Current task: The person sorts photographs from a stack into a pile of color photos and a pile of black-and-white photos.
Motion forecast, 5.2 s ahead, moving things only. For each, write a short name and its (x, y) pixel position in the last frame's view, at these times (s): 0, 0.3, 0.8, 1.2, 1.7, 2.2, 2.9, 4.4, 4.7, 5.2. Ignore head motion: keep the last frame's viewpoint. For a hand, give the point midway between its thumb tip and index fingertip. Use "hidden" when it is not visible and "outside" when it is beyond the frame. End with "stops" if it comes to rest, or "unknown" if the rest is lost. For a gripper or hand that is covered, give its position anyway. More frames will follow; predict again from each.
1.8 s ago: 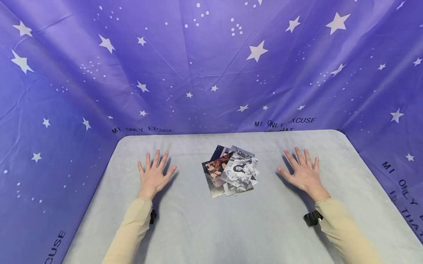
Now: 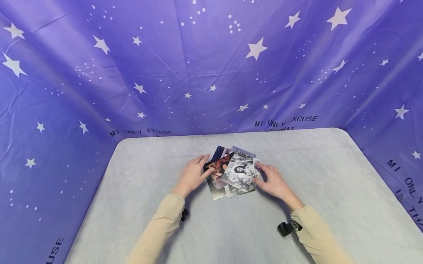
black-and-white portrait photo: (240, 172) (240, 172) (241, 171) (241, 170) (243, 170) (252, 170) (270, 173) (292, 177) stops
left hand: (214, 162) (224, 164) (233, 168) (232, 169) (233, 166) (242, 170) (261, 171) (287, 180) stops
right hand: (258, 172) (258, 173) (256, 171) (254, 170) (257, 171) (266, 171) (284, 173) (307, 175) stops

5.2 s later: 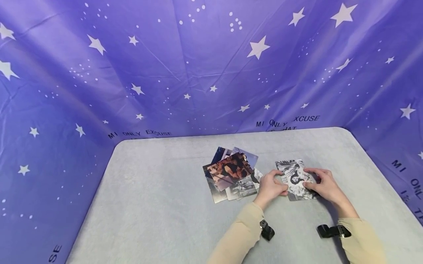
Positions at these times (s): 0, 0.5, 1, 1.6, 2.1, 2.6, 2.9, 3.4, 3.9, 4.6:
red-brown color photo: (229, 170) (229, 170) (229, 170) (229, 170) (229, 171) (228, 172) (227, 172) (223, 173) (220, 172) (211, 174)
left hand: (290, 182) (285, 183) (255, 170) (223, 157) (222, 155) (222, 160) (220, 162) (217, 166) (212, 165) (199, 172)
right hand: (309, 178) (309, 174) (294, 176) (261, 180) (251, 184) (244, 182) (244, 179) (240, 176) (235, 173) (224, 171)

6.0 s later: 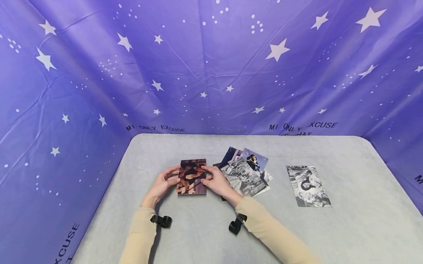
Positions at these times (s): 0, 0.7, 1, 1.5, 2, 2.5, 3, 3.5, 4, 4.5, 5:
left hand: (182, 174) (175, 174) (175, 173) (175, 173) (175, 172) (178, 173) (186, 173) (199, 176) (217, 181) (228, 183) (228, 181)
right hand: (204, 175) (196, 175) (196, 175) (197, 176) (202, 177) (217, 172) (234, 171) (244, 172) (254, 171) (257, 171) (258, 173)

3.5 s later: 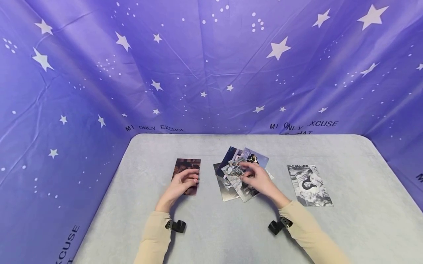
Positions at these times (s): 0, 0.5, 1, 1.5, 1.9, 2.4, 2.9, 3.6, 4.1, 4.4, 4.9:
black-and-white street scene photo: (243, 179) (243, 179) (242, 178) (243, 178) (246, 178) (252, 180) (258, 182) (272, 184) (285, 186) (293, 186) (300, 186)
left hand: (200, 177) (218, 181) (228, 183) (229, 181) (232, 179) (240, 178) (246, 177) (261, 180) (273, 183) (280, 181) (289, 182)
right hand: (245, 172) (255, 171) (258, 171) (259, 172) (263, 172) (267, 175) (272, 177) (287, 183) (300, 183) (308, 184) (316, 184)

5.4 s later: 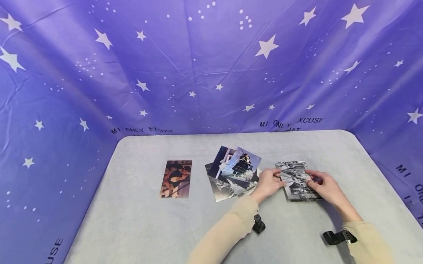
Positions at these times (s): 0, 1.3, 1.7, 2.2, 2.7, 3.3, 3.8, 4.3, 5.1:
blue color photo of a figure in black: (242, 166) (242, 166) (242, 166) (242, 166) (242, 166) (242, 166) (250, 170) (251, 169) (243, 170)
left hand: (288, 178) (287, 181) (278, 180) (263, 177) (250, 170) (233, 159) (232, 160) (230, 161) (224, 165)
right hand: (311, 177) (308, 177) (300, 177) (289, 179) (277, 179) (266, 175) (261, 173) (260, 170) (249, 168)

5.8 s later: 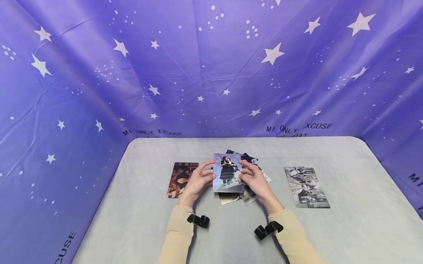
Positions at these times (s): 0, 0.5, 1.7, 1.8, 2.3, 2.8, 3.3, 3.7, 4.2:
blue color photo of a figure in black: (227, 172) (219, 175) (195, 179) (194, 180) (186, 181) stops
left hand: (219, 170) (209, 173) (187, 179) (185, 180) (177, 180) (176, 179) stops
right hand: (243, 169) (233, 171) (209, 175) (207, 176) (199, 178) (197, 178) (197, 179) (201, 177) (210, 177)

